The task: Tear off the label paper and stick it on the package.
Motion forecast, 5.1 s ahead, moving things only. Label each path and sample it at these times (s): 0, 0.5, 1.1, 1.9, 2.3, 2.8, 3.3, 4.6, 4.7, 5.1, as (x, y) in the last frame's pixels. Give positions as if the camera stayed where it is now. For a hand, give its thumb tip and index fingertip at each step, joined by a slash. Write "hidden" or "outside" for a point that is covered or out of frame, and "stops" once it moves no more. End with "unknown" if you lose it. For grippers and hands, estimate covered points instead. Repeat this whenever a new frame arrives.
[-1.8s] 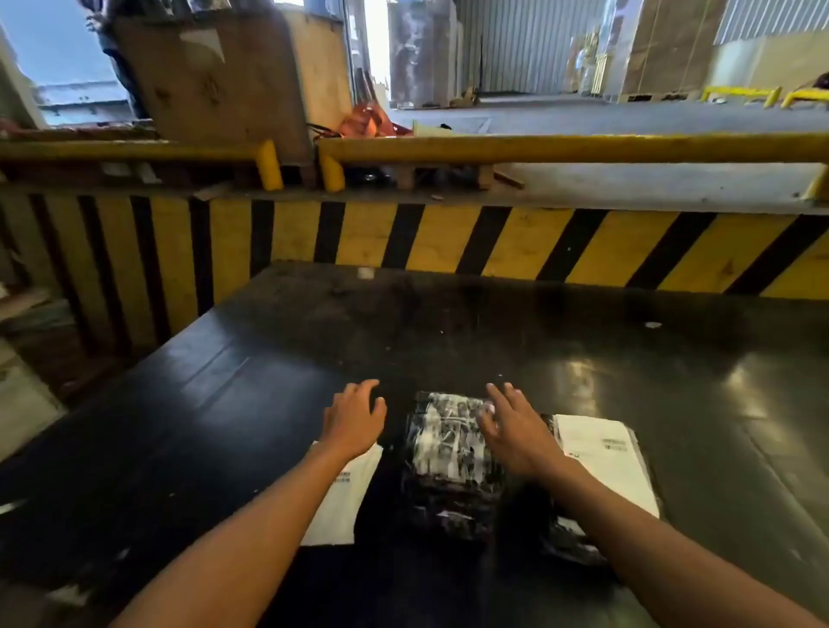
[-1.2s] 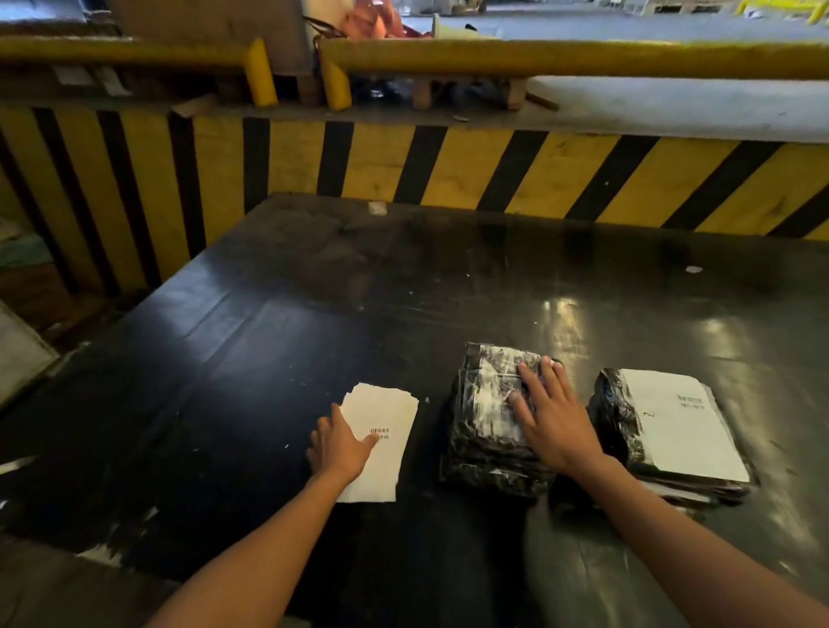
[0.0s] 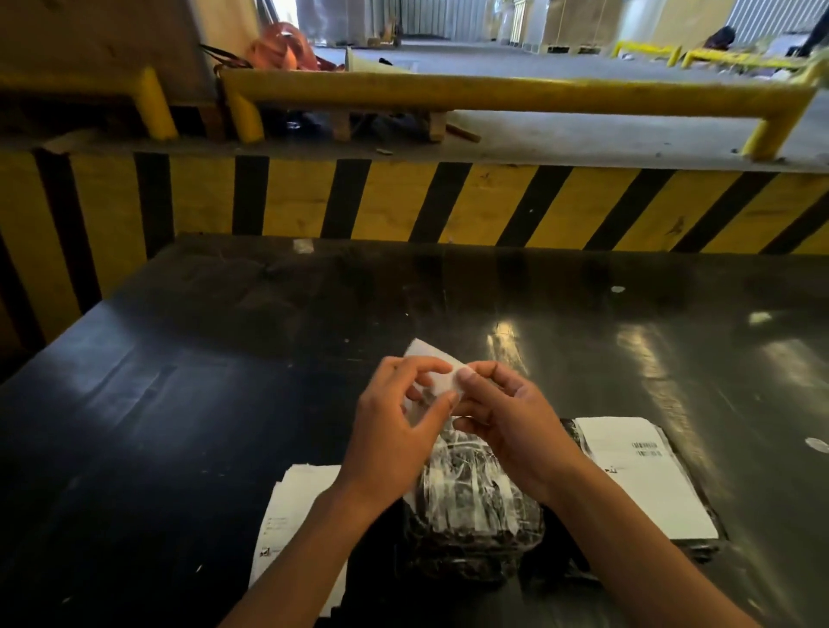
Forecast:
white shipping label: (429, 382) (431, 382) (456, 383) (389, 383) (362, 381) (338, 374) (386, 401) (463, 411) (463, 428) (474, 458)
translucent label backing paper: hidden hidden hidden (470, 397) (484, 398) (494, 500) outside stops
left hand: (455, 392)/(450, 367) (453, 391)/(452, 377) (452, 390)/(453, 383) (343, 385)/(354, 382) (295, 370)/(298, 365) (309, 355)/(316, 354) (364, 374)/(371, 376) (419, 407)/(419, 396) (423, 418)/(415, 403) (436, 444)/(435, 423)
right hand: (461, 376)/(456, 379) (469, 380)/(461, 387) (460, 381)/(450, 390) (523, 402)/(520, 411) (569, 391)/(564, 395) (478, 472)/(472, 449) (446, 536)/(430, 526) (497, 408)/(506, 384) (494, 426)/(504, 395) (501, 444)/(495, 408)

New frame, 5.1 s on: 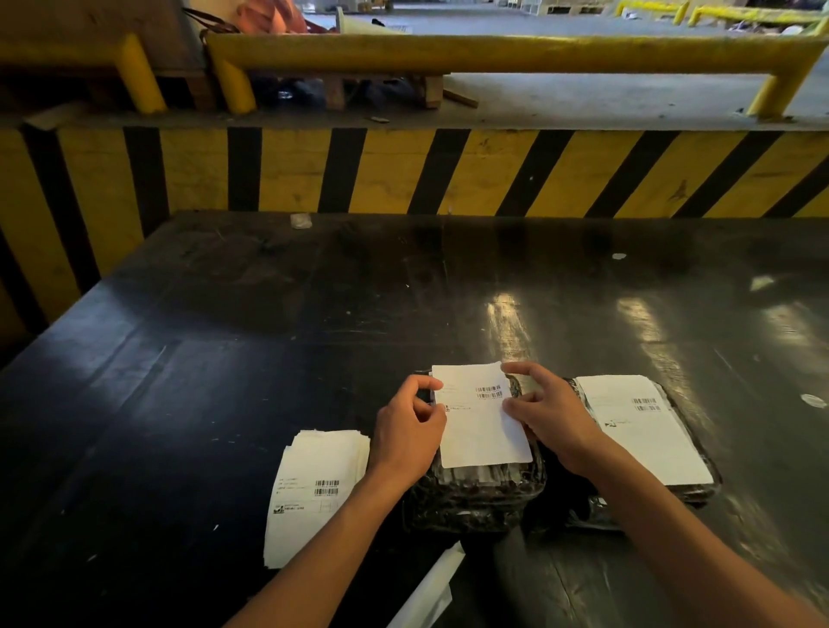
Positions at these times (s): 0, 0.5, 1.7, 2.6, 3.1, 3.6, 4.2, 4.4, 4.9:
left hand: (441, 403)/(439, 383) (439, 409)/(441, 393) (457, 440)/(445, 389) (457, 400)/(453, 367) (461, 400)/(457, 364) (452, 485)/(480, 443) (448, 399)/(449, 363) (450, 408)/(447, 370) (447, 408)/(447, 371)
right hand: (504, 401)/(498, 368) (502, 410)/(495, 387) (495, 391)/(495, 361) (507, 506)/(485, 446) (503, 418)/(493, 379) (498, 417)/(497, 376) (468, 412)/(459, 374) (497, 407)/(493, 370) (487, 429)/(480, 390)

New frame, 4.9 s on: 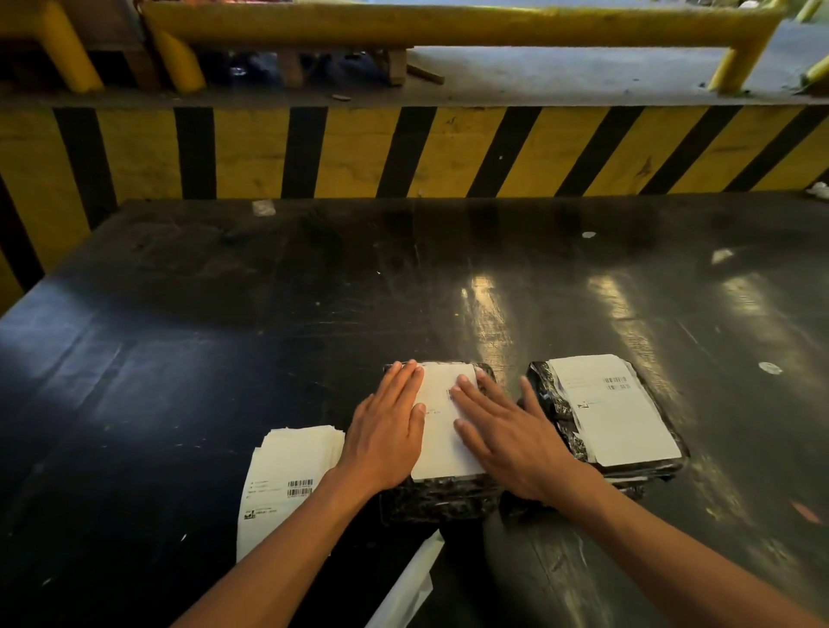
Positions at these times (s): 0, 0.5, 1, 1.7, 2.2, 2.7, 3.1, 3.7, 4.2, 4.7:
left hand: (420, 400)/(418, 361) (419, 400)/(418, 362) (418, 400)/(416, 363) (419, 400)/(418, 363) (449, 388)/(438, 352) (457, 412)/(449, 372) (449, 423)/(442, 382) (464, 475)/(460, 422) (441, 508)/(449, 455) (415, 426)/(404, 378)
right hand: (460, 419)/(453, 379) (453, 449)/(440, 403) (461, 473)/(444, 426) (518, 476)/(489, 458) (468, 390)/(462, 357) (471, 393)/(465, 360) (471, 393)/(465, 361) (471, 393)/(465, 361) (471, 395)/(465, 362) (469, 399)/(473, 353)

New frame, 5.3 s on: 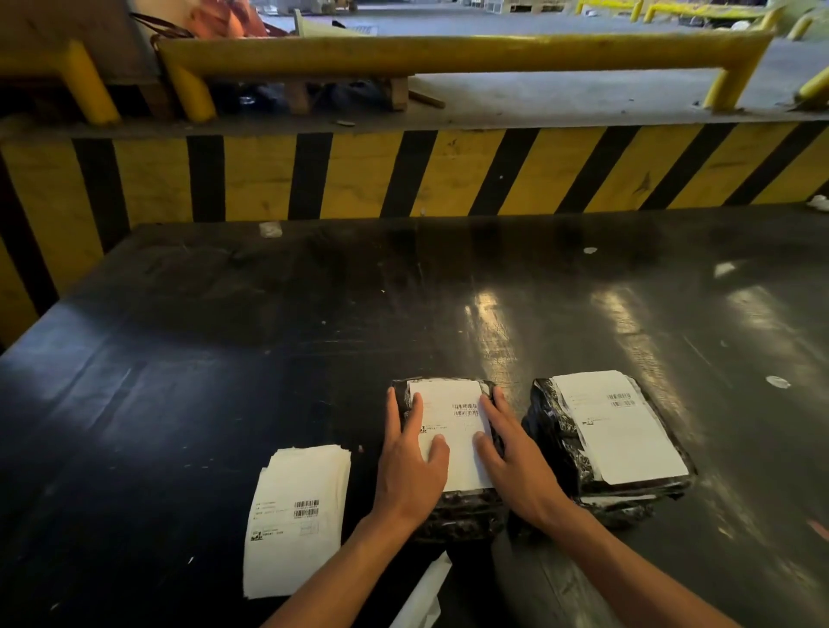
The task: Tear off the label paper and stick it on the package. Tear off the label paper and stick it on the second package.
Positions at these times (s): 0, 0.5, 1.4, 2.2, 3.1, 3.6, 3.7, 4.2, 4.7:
white shipping label: (455, 433) (454, 372) (799, 412) (710, 445) stops
black plastic-wrapped package: (453, 443) (452, 383) (798, 421) (714, 451) stops
white shipping label: (295, 519) (295, 519) (295, 519) (295, 519) (295, 519) (304, 511) (304, 512) (367, 441) (470, 344)
left hand: (442, 430)/(414, 389) (441, 368)/(411, 329) (777, 411)/(730, 367) (711, 462)/(676, 421) (320, 505)/(288, 493) (285, 505)/(248, 502) (281, 502)/(248, 502) (341, 394)/(345, 400) (484, 356)/(480, 345)
right hand: (476, 432)/(483, 390) (482, 369)/(489, 328) (823, 419)/(813, 385) (728, 452)/(709, 423) (457, 472)/(443, 426) (460, 476)/(442, 428) (461, 475)/(443, 427) (450, 431)/(439, 417) (488, 349)/(485, 355)

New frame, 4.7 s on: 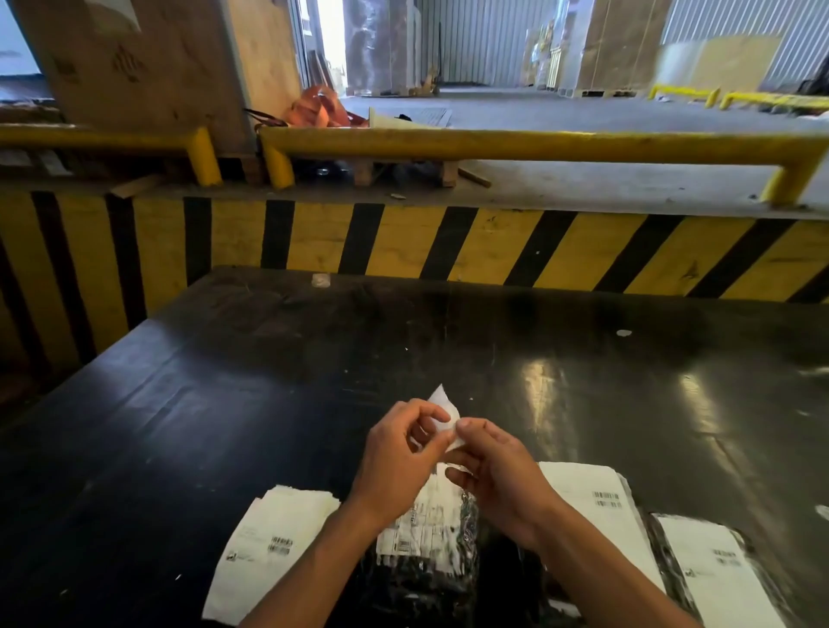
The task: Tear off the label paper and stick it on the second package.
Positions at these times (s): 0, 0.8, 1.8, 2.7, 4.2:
white shipping label: (439, 417) (455, 412) (453, 438) (345, 417) (419, 440)
translucent label backing paper: hidden hidden (452, 494) (494, 441) outside
left hand: (450, 431)/(448, 420) (454, 411)/(456, 407) (441, 426)/(446, 432) (280, 412)/(284, 411) (387, 431)/(394, 433)
right hand: (455, 425)/(450, 430) (470, 414)/(458, 420) (466, 439)/(461, 446) (561, 437)/(565, 442) (419, 498)/(426, 460)

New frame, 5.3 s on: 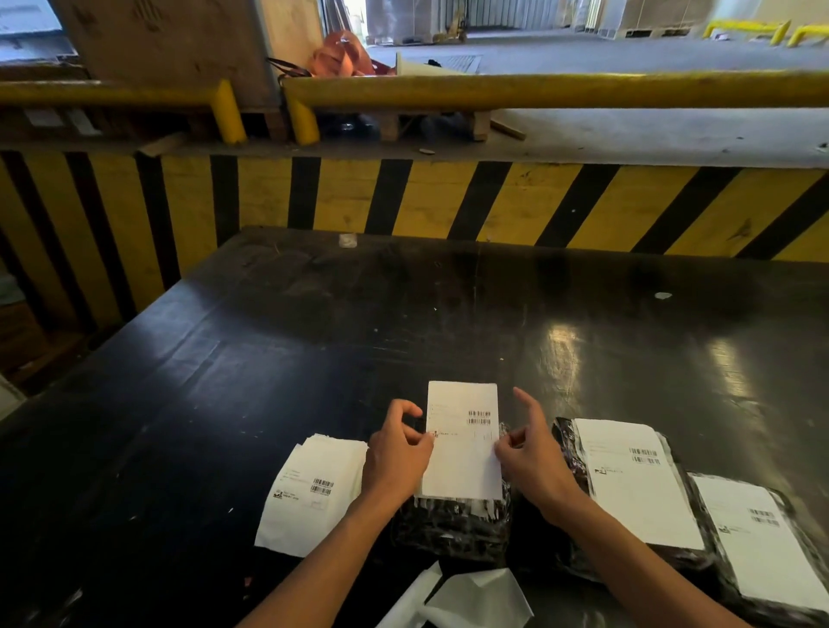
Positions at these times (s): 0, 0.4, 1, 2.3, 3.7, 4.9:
white shipping label: (462, 440) (460, 450) (457, 455) stops
left hand: (432, 431)/(421, 413) (430, 434)/(436, 420) (426, 442)/(435, 426) (451, 448)/(446, 410) (433, 497)/(456, 466) (436, 450)/(433, 413)
right hand: (497, 441)/(513, 388) (495, 456)/(488, 420) (486, 454)/(480, 428) (470, 447)/(477, 412) (472, 504)/(479, 456) (468, 448)/(485, 416)

